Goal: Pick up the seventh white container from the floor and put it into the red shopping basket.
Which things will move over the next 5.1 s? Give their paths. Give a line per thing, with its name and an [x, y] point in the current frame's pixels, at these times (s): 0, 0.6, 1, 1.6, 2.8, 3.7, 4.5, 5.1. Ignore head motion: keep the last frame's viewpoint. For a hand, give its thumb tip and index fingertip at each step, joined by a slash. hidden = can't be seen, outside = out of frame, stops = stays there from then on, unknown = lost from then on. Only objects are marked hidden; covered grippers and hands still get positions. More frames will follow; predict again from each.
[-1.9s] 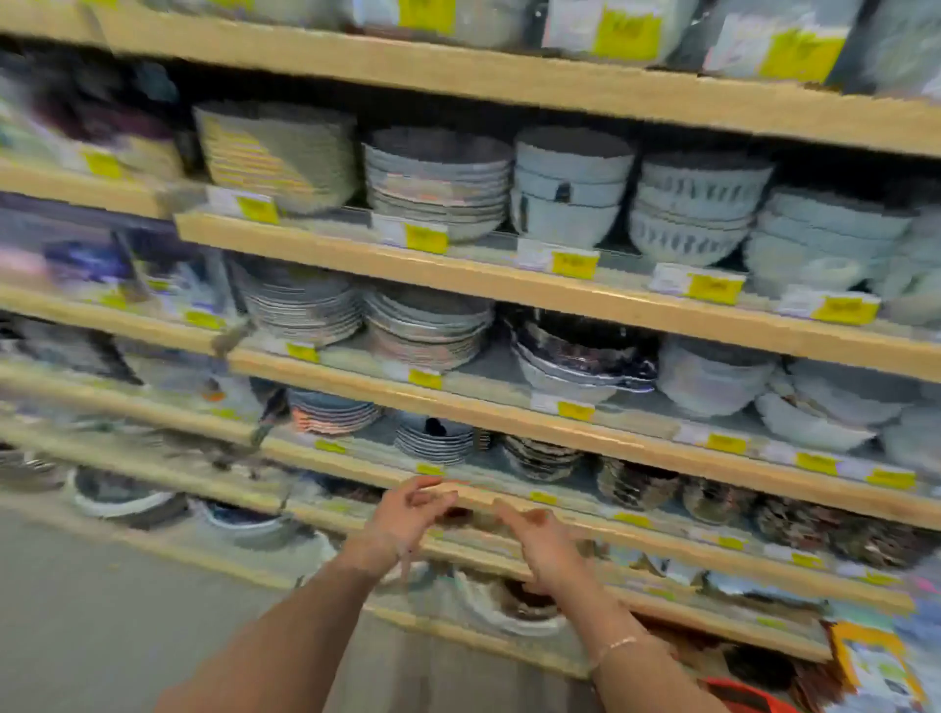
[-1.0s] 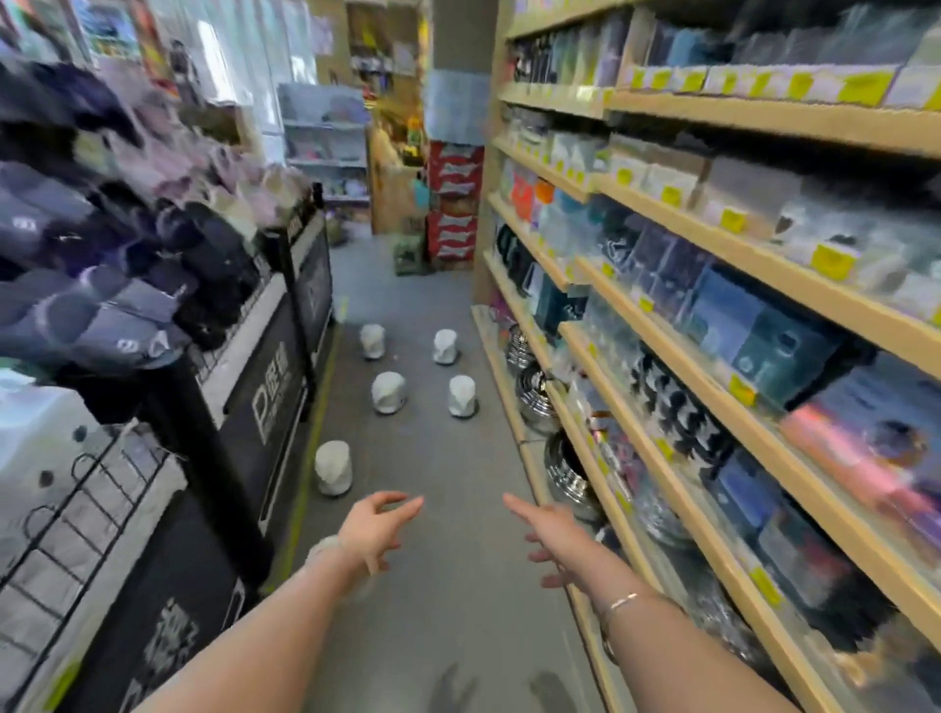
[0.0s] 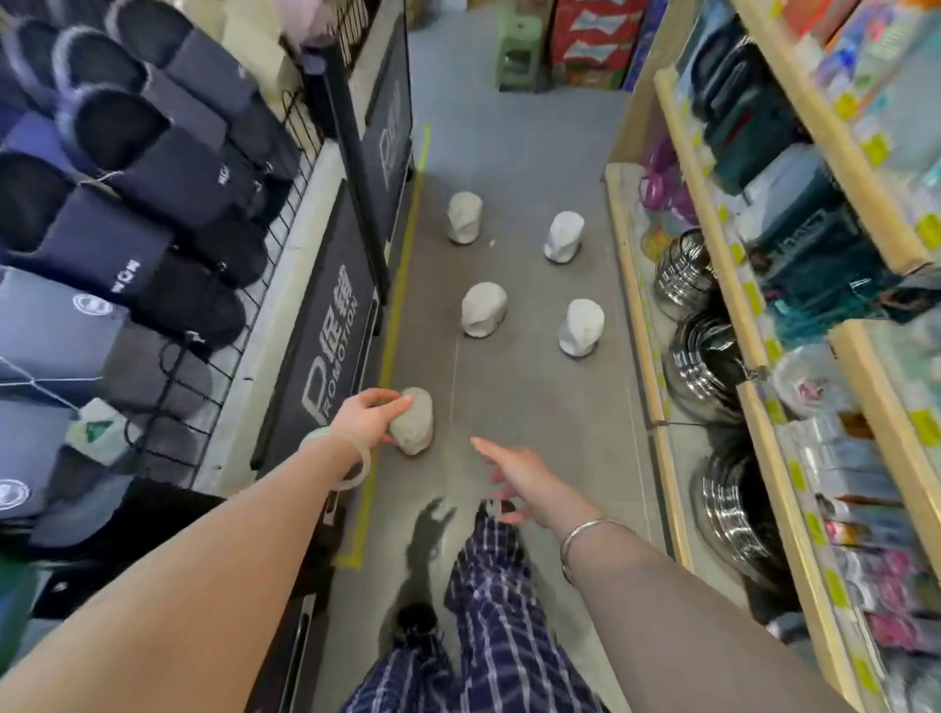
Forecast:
white plastic lidded container: [412, 420] [412, 420] [413, 413] [410, 436] [458, 441] [584, 362] outside hidden
left hand: [413, 390]/[405, 393] [422, 308]/[413, 317] [423, 368]/[408, 365] [421, 399]/[404, 386] [452, 400]/[447, 392] [616, 304]/[609, 298] outside unknown
right hand: [471, 438]/[486, 459] [444, 346]/[456, 365] [423, 392]/[442, 406] [414, 412]/[419, 429] [462, 395]/[470, 415] [618, 326]/[641, 353] outside unknown

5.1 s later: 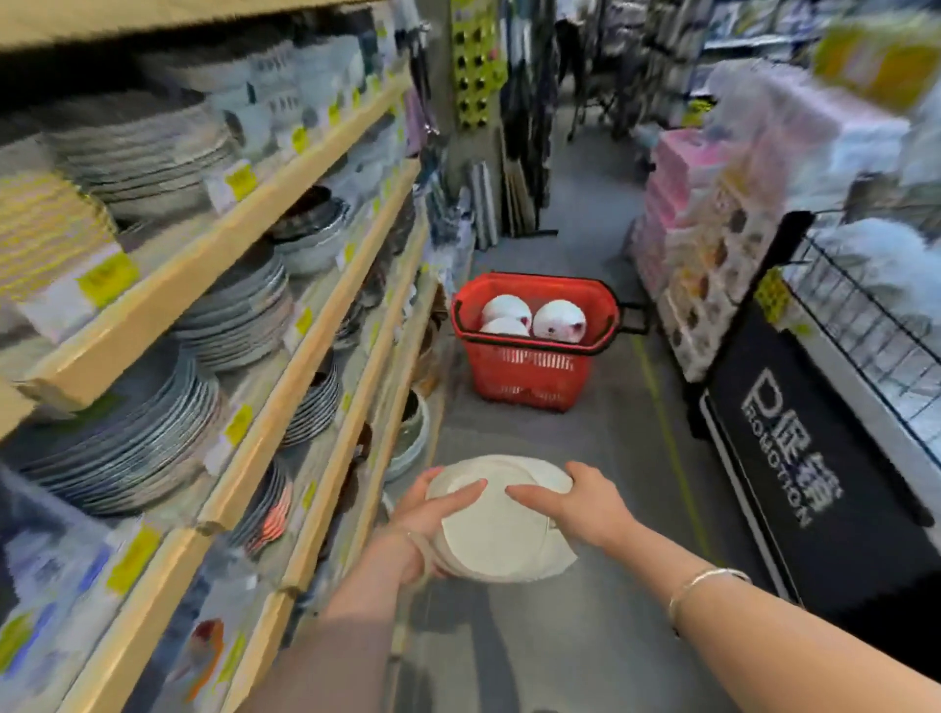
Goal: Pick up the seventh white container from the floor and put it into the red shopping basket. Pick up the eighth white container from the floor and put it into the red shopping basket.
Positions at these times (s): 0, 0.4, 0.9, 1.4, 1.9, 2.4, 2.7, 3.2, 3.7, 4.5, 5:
white plastic lidded container: [500, 517] [583, 329] [578, 255] [574, 250] [571, 296] [565, 317] [564, 318] [560, 288] [552, 258] hidden hidden
left hand: [483, 480]/[455, 467] [572, 317]/[555, 314] [571, 255]/[555, 261] [567, 261]/[554, 266] [563, 308]/[552, 306] [560, 327]/[548, 324] [560, 330]/[543, 329] [539, 298]/[529, 304] [492, 317]/[479, 330] outside unknown
right hand: [507, 484]/[548, 487] [587, 315]/[615, 327] [579, 253]/[595, 265] [573, 262]/[585, 273] [571, 308]/[581, 310] [568, 328]/[573, 333] [567, 328]/[571, 331] [554, 306]/[564, 312] [491, 304]/[502, 297] outside unknown

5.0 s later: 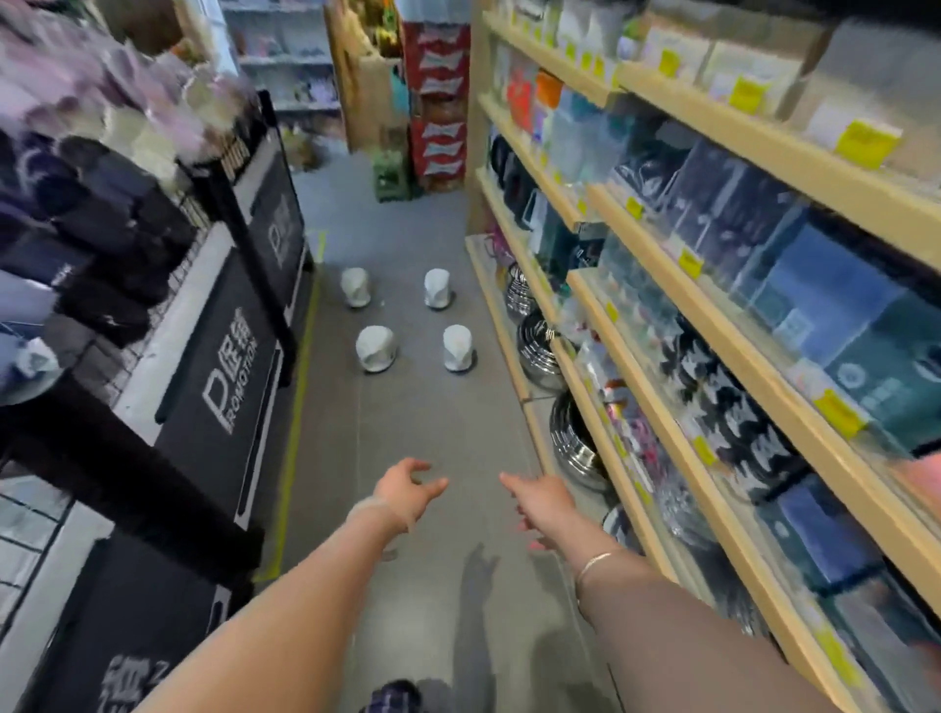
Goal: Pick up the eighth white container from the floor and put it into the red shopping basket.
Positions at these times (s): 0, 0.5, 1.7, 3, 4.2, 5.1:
white plastic lidded container: [457, 347] [457, 347] [457, 347] [455, 348] [445, 319] [455, 270]
left hand: [446, 478]/[430, 467] [375, 291]/[363, 293] [429, 215]/[425, 221] [457, 333]/[464, 328] [450, 303]/[453, 303] [460, 248]/[479, 251]
right hand: [496, 472]/[508, 493] [423, 293]/[436, 314] [446, 219]/[449, 233] [455, 336]/[464, 351] [450, 298]/[457, 315] [459, 243]/[470, 270]

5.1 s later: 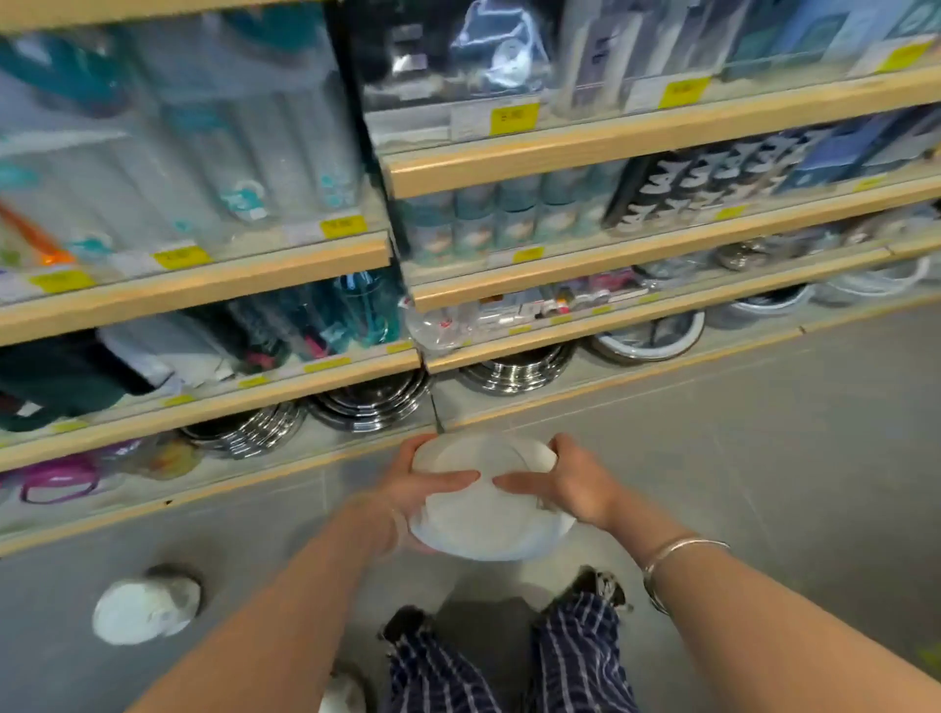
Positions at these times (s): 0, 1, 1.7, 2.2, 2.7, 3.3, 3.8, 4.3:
white plastic lidded container: [487, 495] outside outside outside outside outside outside outside
left hand: [475, 477]/[445, 438] outside outside outside outside outside outside outside
right hand: [492, 475]/[532, 454] outside outside outside outside outside outside outside

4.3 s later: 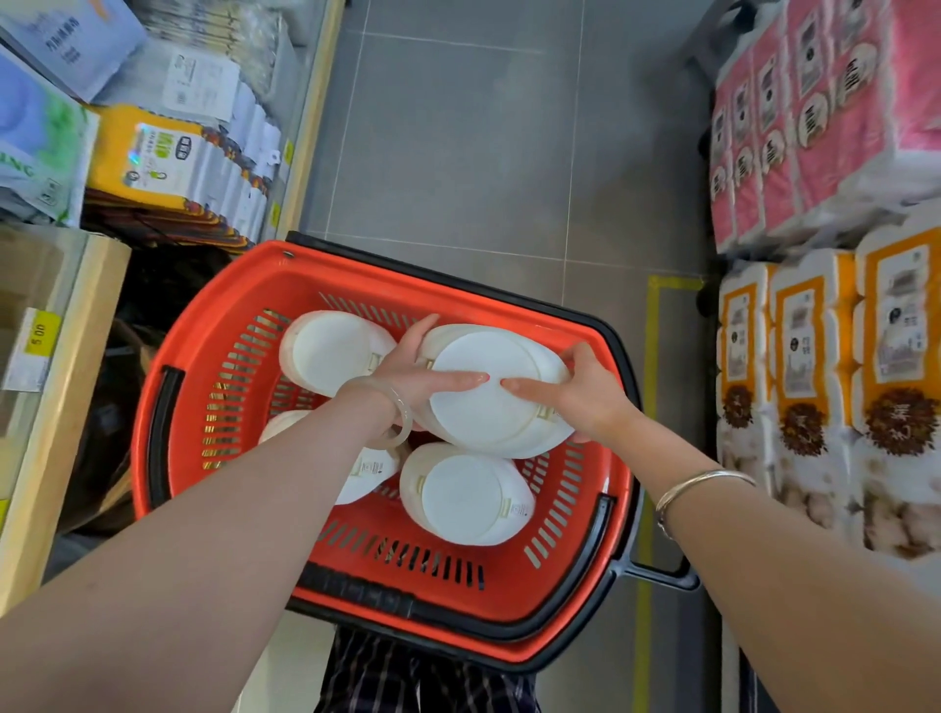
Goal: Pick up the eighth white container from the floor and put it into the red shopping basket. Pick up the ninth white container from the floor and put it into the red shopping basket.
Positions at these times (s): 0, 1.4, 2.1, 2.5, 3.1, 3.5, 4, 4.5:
white plastic lidded container: [493, 390] outside stops

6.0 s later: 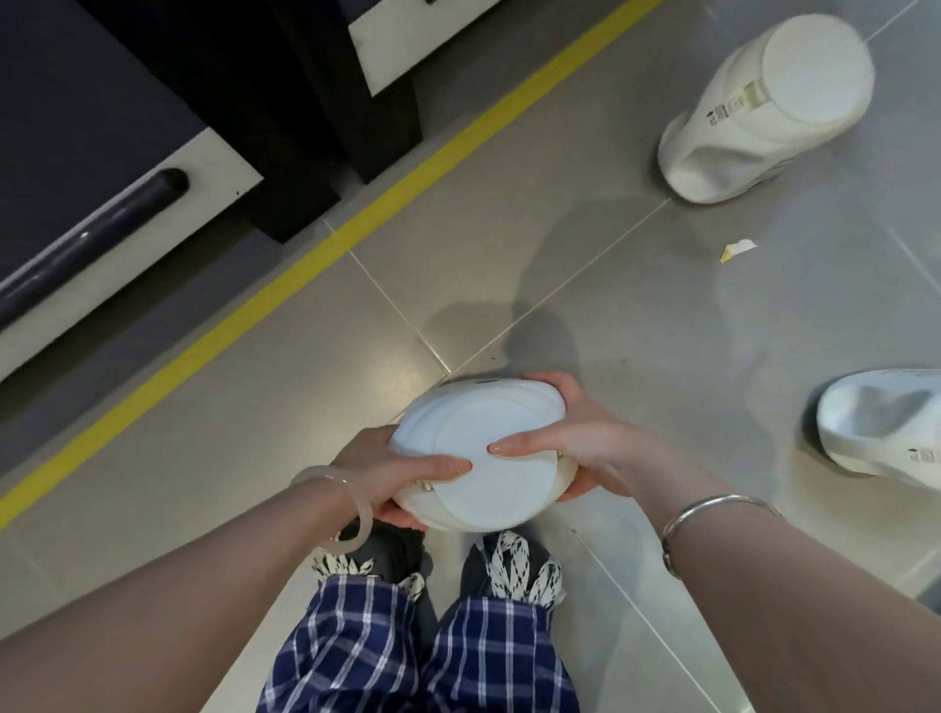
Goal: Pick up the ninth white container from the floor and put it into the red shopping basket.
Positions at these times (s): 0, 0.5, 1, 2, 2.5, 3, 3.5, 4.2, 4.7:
white plastic lidded container: [481, 454] [175, 690] hidden hidden hidden hidden hidden hidden hidden

